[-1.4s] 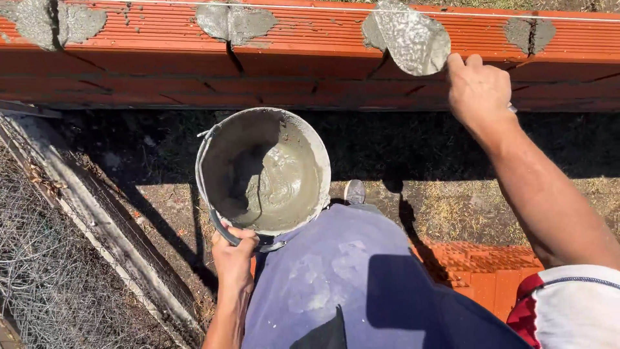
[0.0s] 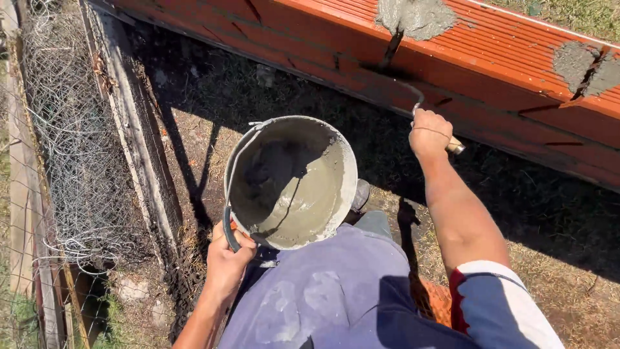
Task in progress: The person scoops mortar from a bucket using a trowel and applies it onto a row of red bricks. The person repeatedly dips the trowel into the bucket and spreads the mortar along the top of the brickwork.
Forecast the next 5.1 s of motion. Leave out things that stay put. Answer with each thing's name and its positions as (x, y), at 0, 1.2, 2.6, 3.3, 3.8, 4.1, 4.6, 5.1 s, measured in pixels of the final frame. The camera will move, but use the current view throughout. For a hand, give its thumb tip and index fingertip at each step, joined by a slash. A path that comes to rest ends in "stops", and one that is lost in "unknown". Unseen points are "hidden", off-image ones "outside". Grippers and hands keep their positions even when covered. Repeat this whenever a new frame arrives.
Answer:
grey mortar bucket: (291, 182) (249, 198) (291, 173) (391, 177) (494, 220) (508, 226) (507, 241) (507, 226)
wooden-handled trowel: (399, 85) (383, 104) (325, 197) (443, 146) (495, 207) (478, 226) (502, 235) (475, 227)
left hand: (251, 250)/(251, 248) (238, 278)/(235, 278) (263, 247)/(259, 243) (356, 238)/(353, 232) (438, 284)/(441, 280) (452, 286)/(460, 287) (467, 296)/(470, 300) (457, 290)/(461, 285)
right hand: (418, 124)/(419, 122) (407, 116)/(413, 119) (373, 192)/(382, 208) (470, 192)/(475, 191) (541, 245)/(544, 248) (524, 254)/(522, 257) (544, 271)/(551, 274) (519, 255)/(512, 245)

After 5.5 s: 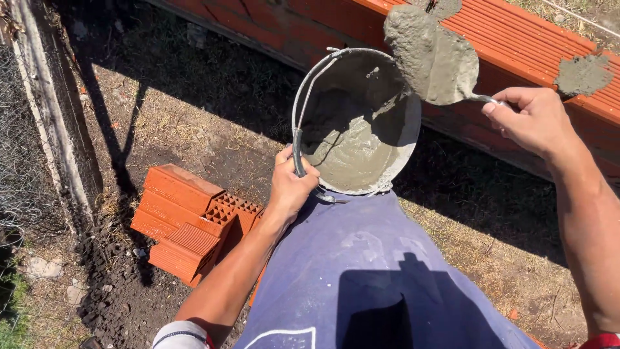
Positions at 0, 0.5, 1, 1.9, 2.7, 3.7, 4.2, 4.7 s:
grey mortar bucket: (356, 121) (339, 122) (306, 124) (275, 111) (282, 115) (287, 122) (302, 134) (291, 131)
wooden-handled trowel: (438, 62) (526, 27) (536, 64) (396, 14) (447, 27) (487, 43) (456, 36) (533, 71)
left hand: (314, 180)/(316, 173) (301, 184)/(304, 180) (277, 185)/(276, 179) (242, 174)/(240, 165) (249, 177)/(248, 170) (257, 187)/(258, 181) (271, 200)/(272, 194) (267, 194)/(265, 188)
right hand: (489, 108)/(490, 118) (508, 90)/(529, 79) (531, 143)/(548, 115) (406, 68)/(416, 35) (454, 85)/(465, 56) (540, 72)/(565, 75) (505, 49)/(528, 49) (557, 129)/(573, 133)

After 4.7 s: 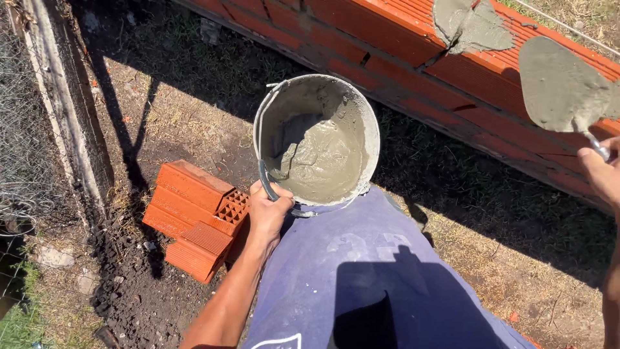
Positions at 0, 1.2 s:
grey mortar bucket: (317, 140) (262, 133)
wooden-handled trowel: (562, 87) (489, 85)
left hand: (291, 201)/(290, 196) (241, 199)/(238, 195)
right hand: (583, 146)/(598, 151) (505, 127)/(517, 131)

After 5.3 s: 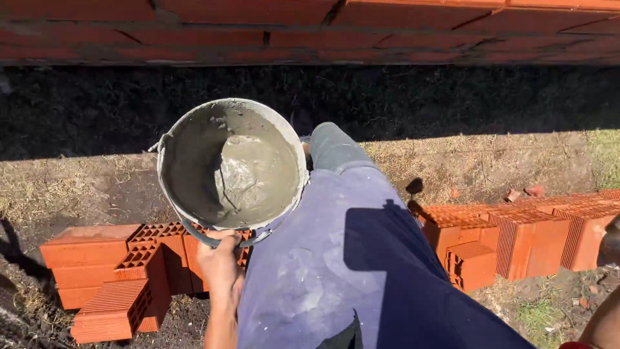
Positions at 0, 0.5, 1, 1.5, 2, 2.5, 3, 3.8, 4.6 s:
grey mortar bucket: (232, 165) (317, 159) (448, 138) (460, 133) (486, 140) (490, 146) (485, 133) (450, 133) (417, 154)
wooden-handled trowel: hidden (481, 132) (487, 92) (444, 147) (466, 111) (466, 128) (458, 144) outside (583, 10)
left hand: (237, 238)/(229, 237) (313, 229)/(314, 224) (429, 212)/(427, 208) (448, 205)/(447, 201) (474, 205)/(481, 202) (478, 211)/(485, 208) (463, 202)/(467, 198) (438, 201)/(442, 197) (417, 223)/(417, 218)

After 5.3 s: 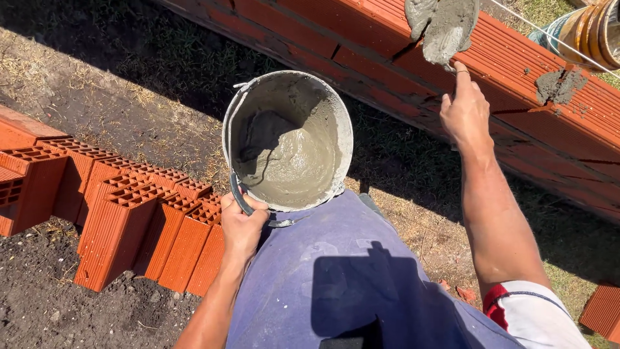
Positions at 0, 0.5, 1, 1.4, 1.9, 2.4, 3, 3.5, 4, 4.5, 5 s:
grey mortar bucket: (288, 141) (298, 139) (297, 133) (302, 133) (304, 133) (306, 129) (303, 132) (326, 135) (342, 148) (354, 152) (364, 156)
wooden-handled trowel: (450, 29) (444, 35) (448, 33) (417, 24) (494, 49) (444, 32) (510, 67) (367, 141) (346, 155) (370, 143) (382, 150)
left hand: (263, 212)/(264, 207) (266, 206)/(268, 201) (267, 205)/(268, 199) (271, 203)/(272, 199) (272, 202)/(273, 197) (274, 203)/(277, 198) (276, 201)/(278, 196) (292, 200)/(295, 198) (304, 212)/(307, 207) (311, 210)/(316, 209) (314, 212)/(320, 211)
right hand: (447, 97)/(459, 64) (444, 100)/(455, 66) (446, 101)/(459, 67) (421, 80)/(429, 46) (474, 116)/(489, 88) (443, 84)/(456, 49) (481, 136)/(500, 115) (418, 165)/(431, 172) (382, 181)/(385, 174) (409, 202)/(391, 182) (416, 207)/(409, 175)

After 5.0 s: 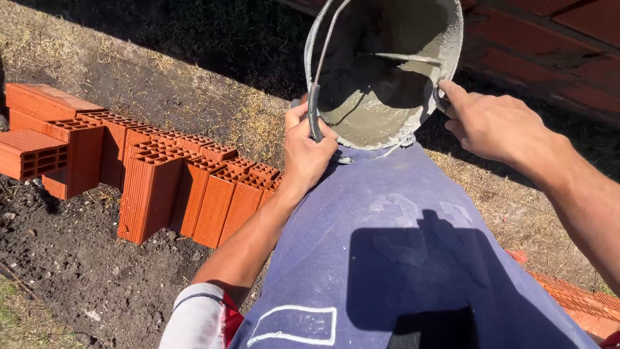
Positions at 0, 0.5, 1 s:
wooden-handled trowel: (407, 60) (373, 94) (429, 30)
right hand: (451, 127)/(443, 90) (439, 127)/(423, 115) (461, 81)/(455, 70)

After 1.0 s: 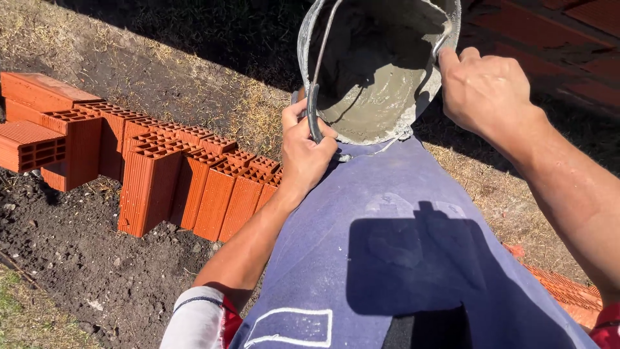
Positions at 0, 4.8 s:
grey mortar bucket: (379, 63) (458, 330)
wooden-handled trowel: (431, 24) (453, 330)
left hand: (328, 137)/(335, 134) (525, 316)/(520, 320)
right hand: (463, 79)/(457, 67) (187, 210)/(195, 202)

